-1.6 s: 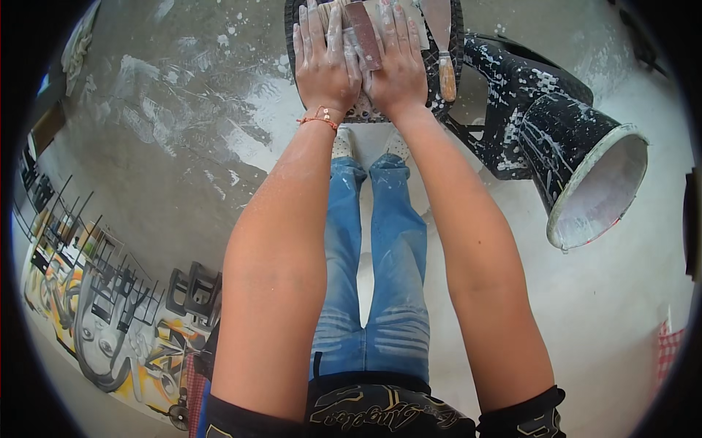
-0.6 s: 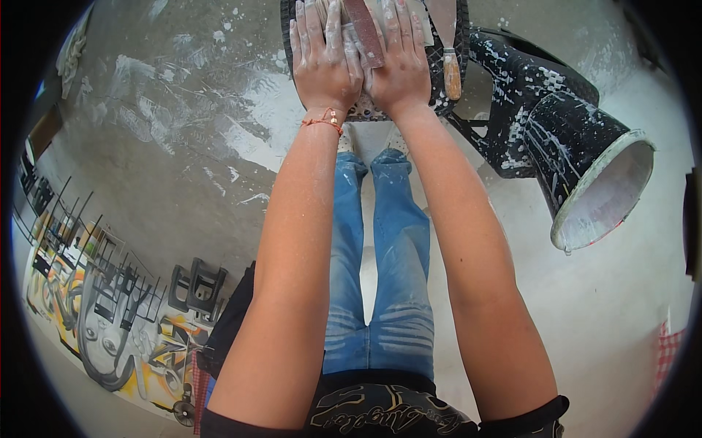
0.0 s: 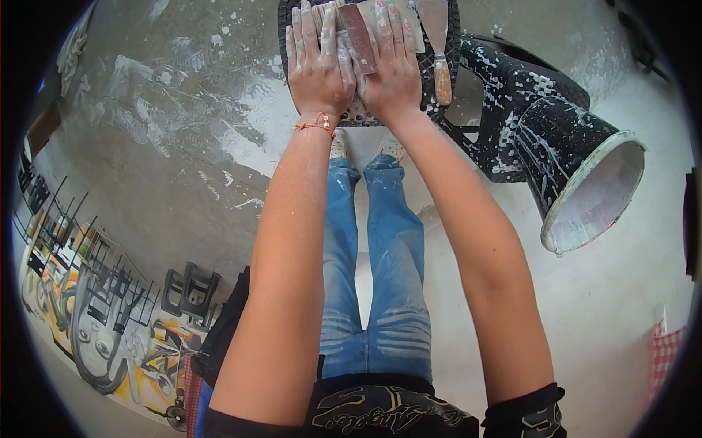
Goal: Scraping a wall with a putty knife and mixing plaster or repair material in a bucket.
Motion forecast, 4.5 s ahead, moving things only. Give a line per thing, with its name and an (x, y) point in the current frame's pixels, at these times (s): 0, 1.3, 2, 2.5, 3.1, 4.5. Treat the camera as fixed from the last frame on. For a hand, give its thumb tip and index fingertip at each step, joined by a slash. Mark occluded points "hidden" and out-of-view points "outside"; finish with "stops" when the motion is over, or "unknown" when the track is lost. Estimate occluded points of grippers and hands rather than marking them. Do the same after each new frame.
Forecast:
putty knife with wooden handle: (439, 54) (446, 53) (454, 31) (621, 262) hidden hidden
left hand: (346, 47)/(333, 8) (349, 42)/(334, 10) (396, 30)/outside (496, 172)/(475, 5) unknown
right hand: (357, 58)/(362, 15) (441, 74)/(462, 52) (458, 49)/(477, 8) (529, 144)/(626, 73) unknown

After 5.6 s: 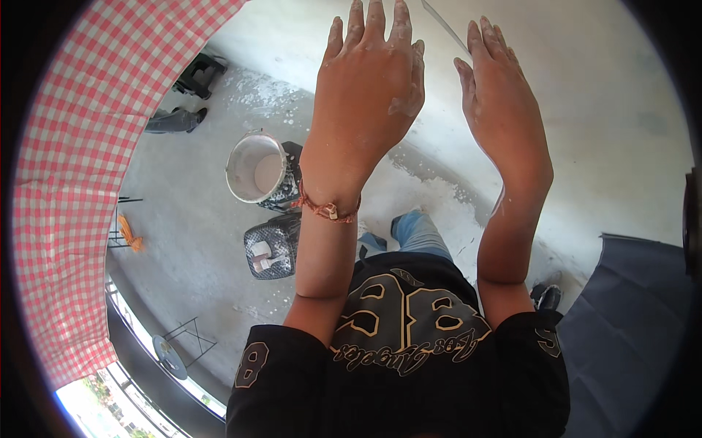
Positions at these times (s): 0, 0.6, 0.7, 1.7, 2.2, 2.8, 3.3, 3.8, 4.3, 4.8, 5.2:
putty knife with wooden handle: (461, 45) (597, 109) (616, 123) (643, 172) (664, 188) (676, 222) (660, 232) (667, 243) (674, 234) stops
left hand: (426, 42)/(397, 2) (597, 104)/(586, 58) (611, 110)/(598, 67) (627, 162)/(642, 145) (648, 178)/(661, 160) (668, 208)/(681, 198) (652, 224)/(662, 210) (654, 240)/(666, 223) (655, 239)/(668, 222) (671, 230)/(666, 230) unknown
right hand: (464, 65)/(470, 28) (597, 131)/(603, 107) (614, 142)/(621, 121) (631, 178)/(652, 170) (654, 198)/(667, 188) (669, 227)/(681, 221) (653, 239)/(664, 230) (660, 246)/(671, 241) (668, 233)/(679, 232) (662, 226)/(675, 230) (668, 226)/(680, 227)

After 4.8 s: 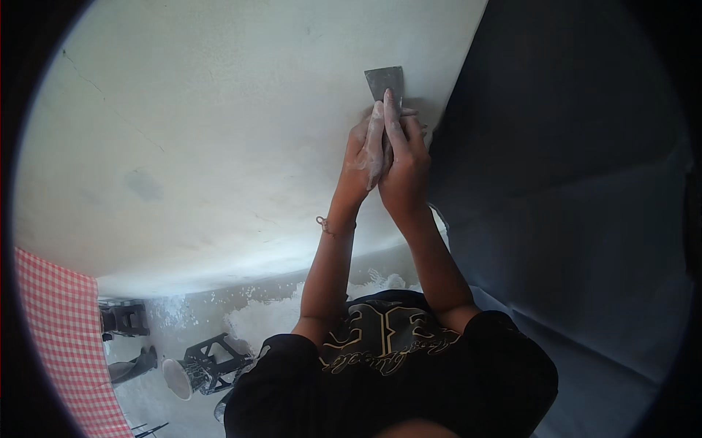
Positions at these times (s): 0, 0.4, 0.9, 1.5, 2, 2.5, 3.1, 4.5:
putty knife with wooden handle: (388, 103) (393, 94) (395, 98) (389, 51) (400, 72) (408, 89) (395, 93) (377, 82)
left hand: (385, 109)/(399, 115) (333, 29)/(324, 23) (339, 16)/outside (330, 18)/outside (330, 25)/outside (348, 31)/outside (363, 32)/outside (351, 27)/outside
right hand: (376, 130)/(389, 93) (384, 109)/(397, 67) (383, 109)/(398, 72) (374, 61)/(394, 18) (388, 83)/(404, 46) (399, 99)/(410, 61) (384, 102)/(392, 67) (363, 90)/(369, 50)

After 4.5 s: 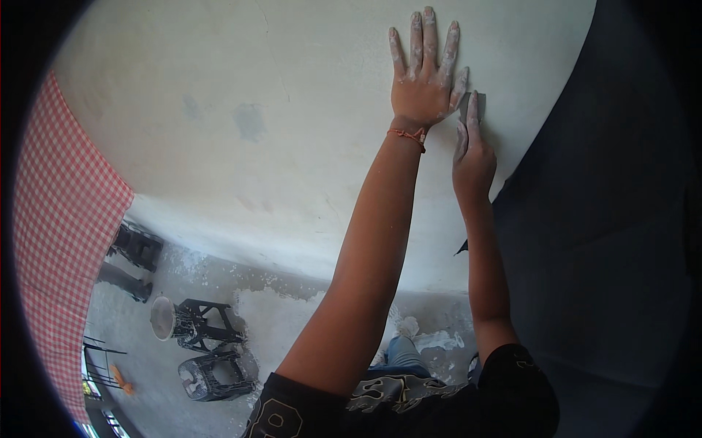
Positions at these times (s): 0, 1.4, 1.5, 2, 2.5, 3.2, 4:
putty knife with wooden handle: (472, 120) (460, 145) (449, 164) (486, 91) (487, 90) (485, 113) (479, 112)
left hand: (465, 72)/(456, 29) (461, 61)/(458, 22) (463, 64)/(458, 23) (460, 62)/(455, 20) (460, 63)/(459, 20) (468, 82)/(489, 52) (461, 67)/(459, 26)
right hand: (459, 124)/(473, 94) (448, 151)/(465, 122) (441, 172)/(457, 146) (476, 90)/(493, 62) (477, 92)/(490, 60) (492, 114)/(495, 77) (464, 89)/(453, 55)

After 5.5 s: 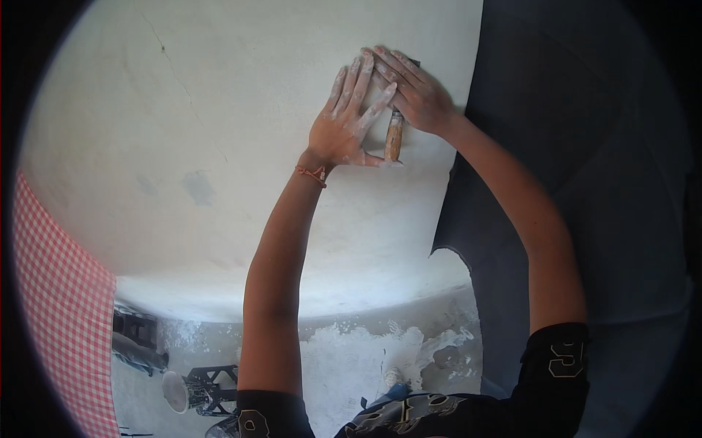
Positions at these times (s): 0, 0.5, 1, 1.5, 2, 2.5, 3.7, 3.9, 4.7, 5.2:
putty knife with wooden handle: (397, 111) (397, 135) (402, 142) (401, 133) (403, 132) (402, 134) (380, 143) (375, 234) (198, 401) (147, 424)
left hand: (402, 168)/(399, 82) (352, 90)/(358, 55) (338, 93)/(340, 53) (348, 87)/(347, 48) (349, 85)/(345, 47) (349, 87)/(345, 49) (344, 154)/(332, 115) (315, 246)/(296, 210) (167, 434)/(143, 421) outside/(122, 436)
right hand: (385, 93)/(374, 69) (381, 124)/(361, 114) (384, 130)/(362, 124) (387, 110)/(367, 90) (392, 108)/(371, 90) (395, 107)/(375, 86) (392, 132)/(375, 89) (379, 228)/(354, 193) (176, 405)/(151, 396) (134, 424)/(118, 421)

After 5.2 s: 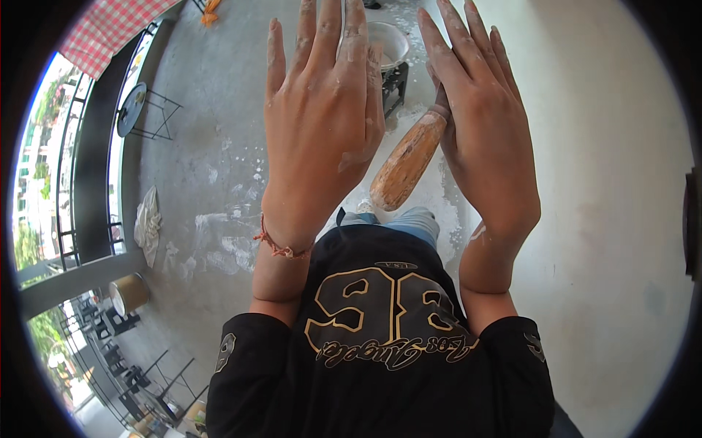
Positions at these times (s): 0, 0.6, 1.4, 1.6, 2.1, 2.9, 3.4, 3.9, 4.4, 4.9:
putty knife with wooden handle: (441, 107) outside (307, 67) (301, 76) (305, 95) stops
left hand: (378, 45)/outside outside unknown
right hand: (449, 79)/(431, 13) outside (301, 61)/(285, 57) (298, 73)/(282, 66) (302, 88)/(290, 80) (309, 93)/(296, 88) (302, 113)/(298, 108) (303, 119)/(304, 111) (302, 118)/(301, 109) (297, 113)/(292, 99)

